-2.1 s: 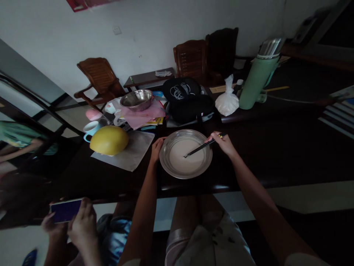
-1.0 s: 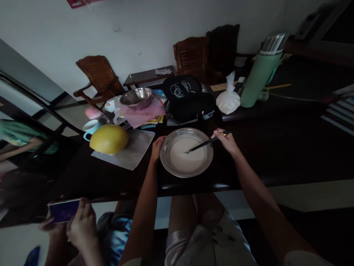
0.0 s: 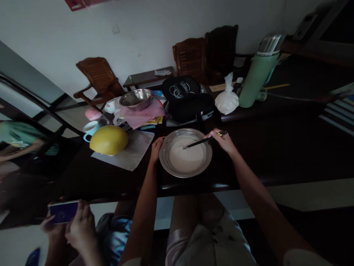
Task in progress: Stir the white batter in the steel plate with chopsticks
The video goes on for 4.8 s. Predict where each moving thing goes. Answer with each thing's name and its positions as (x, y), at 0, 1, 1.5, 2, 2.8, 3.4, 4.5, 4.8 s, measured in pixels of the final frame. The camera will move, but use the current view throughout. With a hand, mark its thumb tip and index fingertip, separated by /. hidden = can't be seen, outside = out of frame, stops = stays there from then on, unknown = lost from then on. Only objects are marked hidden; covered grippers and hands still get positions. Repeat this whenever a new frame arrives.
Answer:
pair of black chopsticks: (205, 140) (207, 145) (203, 145) (206, 141) (206, 141) (203, 147) (208, 144) (209, 141)
left hand: (163, 137)/(168, 134) (163, 138)/(168, 135) (157, 148)/(162, 144) (71, 224)/(80, 205) (69, 225)/(79, 205) (68, 226)/(78, 207) (66, 229)/(77, 207) (70, 223)/(85, 204)

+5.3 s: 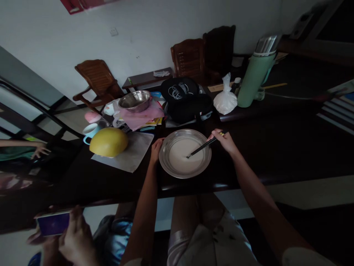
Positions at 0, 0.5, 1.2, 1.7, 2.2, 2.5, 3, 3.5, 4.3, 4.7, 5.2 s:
left hand: (77, 230)/(98, 204) (60, 243)/(72, 216) (60, 236)/(74, 212) (67, 238)/(75, 216) (52, 241)/(67, 215) (56, 241)/(68, 216) (53, 239)/(65, 213) (61, 238)/(69, 214) (60, 252)/(54, 229) (69, 246)/(93, 210) (82, 236)/(112, 207)

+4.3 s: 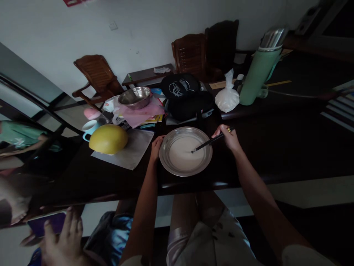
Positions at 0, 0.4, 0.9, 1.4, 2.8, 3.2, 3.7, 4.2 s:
pair of black chopsticks: (212, 140) (211, 139) (208, 145) (205, 146) stops
left hand: (59, 249)/(53, 226) (68, 243)/(92, 207) (81, 233)/(111, 204) (70, 238)/(112, 210) (62, 237)/(99, 209) (73, 235)/(106, 210) (61, 240)/(67, 216) (63, 230)/(77, 209)
right hand: (217, 127)/(214, 136) (216, 127)/(213, 136) (214, 130)/(212, 139) (212, 132)/(210, 140) (208, 137)/(207, 139) (210, 134)/(207, 140) stops

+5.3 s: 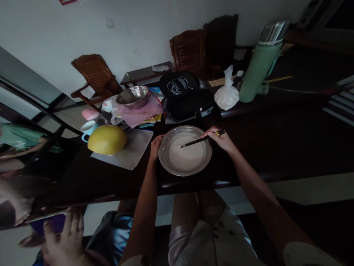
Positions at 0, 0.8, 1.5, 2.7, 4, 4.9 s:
left hand: (54, 250)/(47, 228) (59, 255)/(42, 234) (56, 249)/(41, 232) (58, 259)/(82, 219) (89, 246)/(115, 213) (72, 235)/(62, 221)
right hand: (209, 132)/(204, 138) (209, 132)/(205, 140) (214, 127)/(210, 136) (209, 133)/(205, 140) stops

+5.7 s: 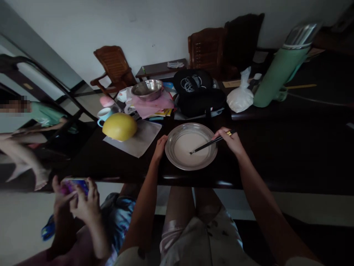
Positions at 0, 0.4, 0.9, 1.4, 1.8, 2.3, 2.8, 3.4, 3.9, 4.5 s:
left hand: (82, 193)/(93, 182) (167, 140)/(166, 149) stops

